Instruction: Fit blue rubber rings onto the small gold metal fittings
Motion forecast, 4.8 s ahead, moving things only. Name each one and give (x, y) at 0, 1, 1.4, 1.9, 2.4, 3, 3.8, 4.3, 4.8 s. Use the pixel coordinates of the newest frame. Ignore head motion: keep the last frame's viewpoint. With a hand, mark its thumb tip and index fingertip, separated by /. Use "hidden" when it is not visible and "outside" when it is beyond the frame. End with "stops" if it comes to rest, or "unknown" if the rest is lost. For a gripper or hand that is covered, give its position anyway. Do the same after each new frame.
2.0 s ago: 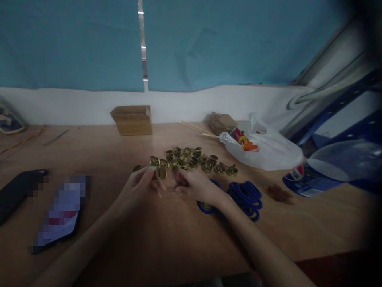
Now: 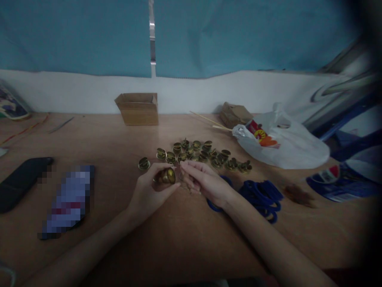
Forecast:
right hand: (180, 163)/(184, 174) (175, 173)/(180, 179) (177, 175)/(182, 181) (172, 185)/(180, 185) (168, 188)/(177, 186) (169, 188)/(179, 187) (173, 179)/(177, 181) (173, 179)/(178, 183) (174, 171)/(175, 178)

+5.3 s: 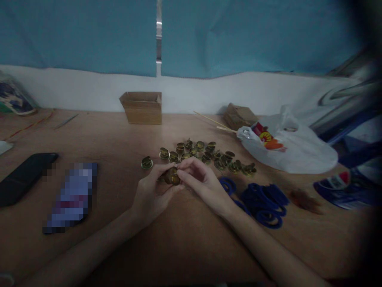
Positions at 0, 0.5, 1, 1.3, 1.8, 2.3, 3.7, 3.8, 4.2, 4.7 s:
small gold metal fitting: (172, 177) (173, 179) (180, 182) (178, 182) (179, 170) (206, 161) hidden hidden hidden hidden
small gold metal fitting: hidden hidden hidden hidden hidden (162, 175) (170, 169) stops
left hand: (180, 184)/(175, 166) (181, 188)/(178, 169) (183, 189)/(181, 172) (178, 188)/(179, 181) (174, 180)/(178, 165) (165, 176)/(167, 170) (168, 166)/(168, 163) (168, 165)/(169, 166) (171, 167)/(172, 168) (172, 167)/(172, 170)
right hand: (177, 173)/(181, 170) (178, 174)/(181, 169) (190, 168)/(191, 163) (186, 179)/(182, 176) (187, 163)/(191, 169) (213, 156)/(210, 157) (195, 179)/(192, 179) (195, 185)/(192, 183) (197, 192)/(191, 187) (198, 192)/(191, 187)

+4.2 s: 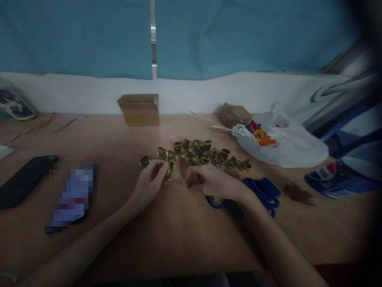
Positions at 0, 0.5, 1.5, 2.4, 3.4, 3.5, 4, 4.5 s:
small gold metal fitting: (169, 169) (169, 169) (170, 170) (170, 172) (172, 177) (172, 177) (174, 180) (174, 180)
left hand: (168, 164)/(169, 166) (169, 165)/(170, 168) (169, 166)/(170, 168) (170, 164)/(170, 169) (174, 167)/(170, 176) (175, 167)/(171, 177) (176, 169)/(172, 179) (175, 170)/(172, 178)
right hand: (194, 188)/(188, 184) (195, 189)/(188, 184) (196, 188)/(188, 183) (184, 181)/(184, 184) (178, 171)/(181, 180) (177, 172)/(180, 180) (177, 175)/(179, 178) (174, 176)/(179, 179)

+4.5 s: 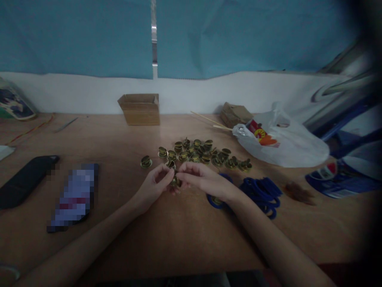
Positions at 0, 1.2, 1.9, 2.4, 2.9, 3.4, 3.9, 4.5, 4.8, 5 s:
small gold metal fitting: (175, 180) (169, 174) (170, 173) (170, 173) (169, 173) (169, 169) (173, 173) (172, 171) (168, 169) (171, 173)
left hand: (176, 170)/(173, 178) (167, 167)/(171, 166) (169, 169)/(171, 167) (169, 171)/(171, 168) (168, 167)/(170, 163) (166, 164)/(167, 163) (172, 170)/(171, 169) (173, 173)/(172, 165) (174, 171)/(172, 163) (179, 178)/(177, 167)
right hand: (176, 176)/(180, 179) (170, 182)/(173, 186) (172, 182)/(171, 187) (176, 180)/(171, 184) (171, 182)/(175, 182) (172, 174)/(180, 180) (180, 174)/(182, 172) (181, 169)/(183, 171) (184, 166)/(186, 170) (185, 165)/(187, 170)

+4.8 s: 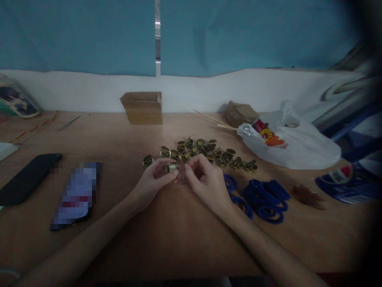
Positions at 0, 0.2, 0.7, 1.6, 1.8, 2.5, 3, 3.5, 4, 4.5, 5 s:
small gold metal fitting: (171, 169) (174, 173) (166, 169) (159, 176) (159, 176) (159, 176) (159, 176) (159, 176) (159, 176) hidden hidden
small gold metal fitting: hidden hidden hidden (168, 164) (169, 164) (171, 171) (169, 173) (170, 171) (169, 167) (171, 167) (168, 165)
left hand: (177, 172)/(175, 163) (182, 179)/(180, 167) (173, 173)/(173, 162) (166, 178)/(173, 172) (163, 176)/(170, 169) (170, 174)/(175, 162) (175, 177)/(173, 170) (175, 175)/(172, 168) (174, 171)/(171, 162) (168, 162)/(172, 162) (162, 158)/(173, 159)
right hand: (187, 166)/(189, 171) (188, 166)/(190, 170) (189, 165)/(191, 171) (189, 166)/(191, 171) (189, 166)/(191, 171) (195, 166)/(196, 169) (188, 181)/(190, 176) (186, 178)/(187, 179) (191, 165)/(192, 169) (188, 164)/(194, 171) (185, 169)/(190, 174)

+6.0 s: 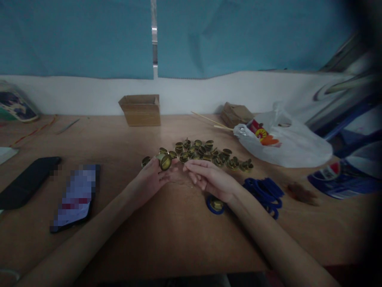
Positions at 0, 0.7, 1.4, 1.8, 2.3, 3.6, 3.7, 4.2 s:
small gold metal fitting: (165, 163) (175, 171) (176, 172) (173, 173) (169, 175) stops
left hand: (159, 157)/(170, 158) (171, 166)/(176, 167) (175, 172)/(176, 171) (173, 166)/(175, 167) (172, 170)/(173, 168) (167, 176)/(173, 170) stops
right hand: (185, 164)/(184, 171) (185, 163)/(185, 170) (180, 175)/(183, 176) (178, 179)/(180, 182) (173, 184)/(176, 187) stops

